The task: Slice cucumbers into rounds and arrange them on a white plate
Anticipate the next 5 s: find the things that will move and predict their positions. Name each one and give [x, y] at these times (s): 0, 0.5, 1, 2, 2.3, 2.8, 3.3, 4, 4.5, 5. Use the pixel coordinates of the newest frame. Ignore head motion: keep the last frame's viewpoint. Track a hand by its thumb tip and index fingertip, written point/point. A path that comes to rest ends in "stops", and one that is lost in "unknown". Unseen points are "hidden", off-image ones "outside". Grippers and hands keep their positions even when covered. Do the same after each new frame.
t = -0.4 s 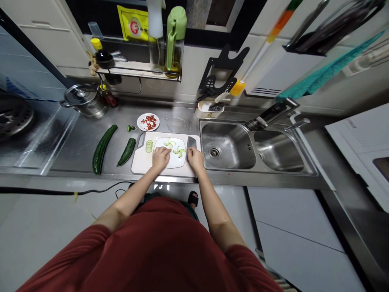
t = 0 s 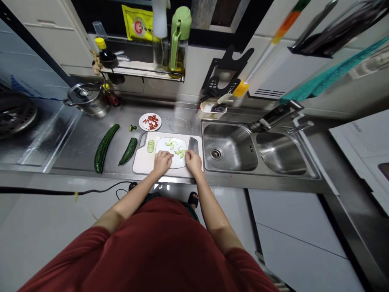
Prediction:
thin cucumber slice: [150, 149] [150, 149] [150, 149] [160, 144] [166, 145] [171, 144] stops
left hand: [171, 158]/[174, 156] [153, 152]/[151, 149] [149, 152]/[147, 151] [158, 143]/[156, 141] [164, 145]/[162, 142] [165, 142]/[163, 143] [167, 139]/[171, 149] [171, 144]/[168, 147] [172, 145]/[169, 146] [172, 148]/[168, 147]
right hand: [188, 154]/[186, 153] [185, 156]/[183, 155] [185, 156]/[183, 156] [177, 151]/[177, 149] [172, 146]/[172, 143] [175, 141]/[175, 144] [174, 142]/[173, 143] [176, 147]/[172, 146] [174, 149]/[172, 149] [174, 150]/[173, 152]

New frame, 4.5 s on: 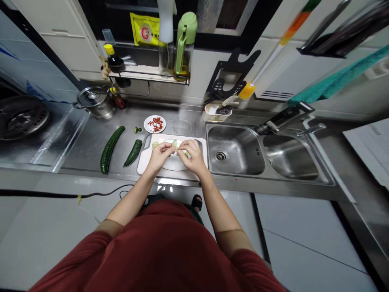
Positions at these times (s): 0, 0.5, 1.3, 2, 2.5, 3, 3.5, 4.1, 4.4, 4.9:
thin cucumber slice: [176, 146] [175, 149] [174, 163] [174, 163] [167, 162] [171, 162] [167, 164] stops
left hand: [176, 148]/[173, 148] [176, 150]/[173, 149] [172, 162]/[174, 158] [173, 163]/[174, 160] [173, 162]/[174, 160] [172, 162]/[174, 160] [166, 157]/[168, 155] [154, 152]/[150, 150] [155, 151]/[152, 150] [160, 151]/[159, 149]
right hand: [179, 151]/[177, 152] [179, 152]/[177, 154] [177, 163]/[177, 165] [176, 164]/[176, 165] [175, 165]/[175, 164] [175, 165]/[174, 163] [177, 166]/[177, 163] [176, 167]/[176, 164] [177, 166]/[176, 163] [176, 161]/[174, 158]

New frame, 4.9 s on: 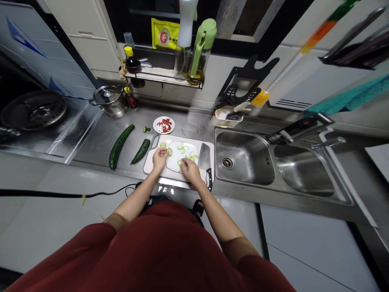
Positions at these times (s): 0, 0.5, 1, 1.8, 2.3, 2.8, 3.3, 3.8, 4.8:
thin cucumber slice: [169, 152] [178, 160] [178, 161] [177, 158] [178, 160] [179, 161] stops
left hand: [168, 152]/[167, 150] [178, 159]/[175, 156] [176, 157]/[177, 157] [178, 159]/[176, 152] [179, 160]/[178, 152] [180, 160]/[178, 153] [180, 163]/[176, 159] [177, 166]/[178, 164] [178, 166]/[178, 166]

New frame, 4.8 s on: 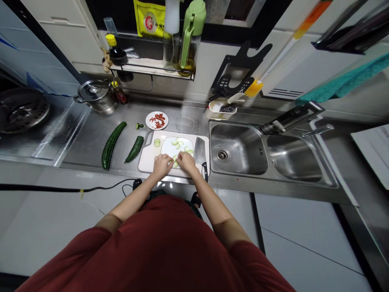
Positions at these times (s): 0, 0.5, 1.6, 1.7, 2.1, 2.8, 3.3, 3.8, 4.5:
left hand: [174, 162]/[173, 162] [173, 164]/[176, 162] [173, 164]/[176, 163] [172, 163]/[176, 162] [172, 164]/[177, 162] [173, 163]/[176, 162] [162, 151]/[159, 145] [157, 144]/[154, 143] unknown

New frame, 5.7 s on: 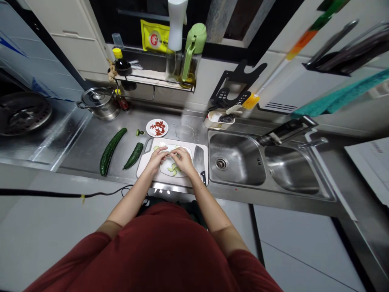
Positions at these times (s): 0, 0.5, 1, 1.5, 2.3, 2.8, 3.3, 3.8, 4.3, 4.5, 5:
right hand: [172, 154]/[170, 154] [169, 156]/[168, 156] [168, 157]/[166, 158] [168, 156]/[167, 158] [168, 159]/[167, 158] [167, 160]/[168, 158] [167, 161]/[168, 158] [167, 161]/[168, 158] [167, 161]/[168, 158] [167, 161]/[167, 158] [171, 158]/[170, 157]

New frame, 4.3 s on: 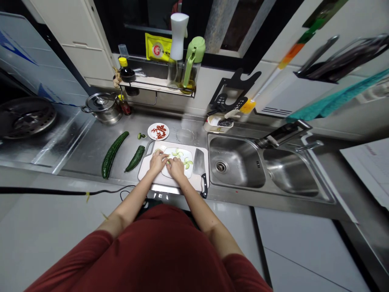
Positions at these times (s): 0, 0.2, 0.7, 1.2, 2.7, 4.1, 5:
right hand: [168, 164]/[169, 161] [168, 163]/[168, 161] [173, 160]/[172, 159] [169, 164]/[168, 162] [180, 162]/[179, 159] [176, 148]/[176, 151] [172, 156]/[173, 156]

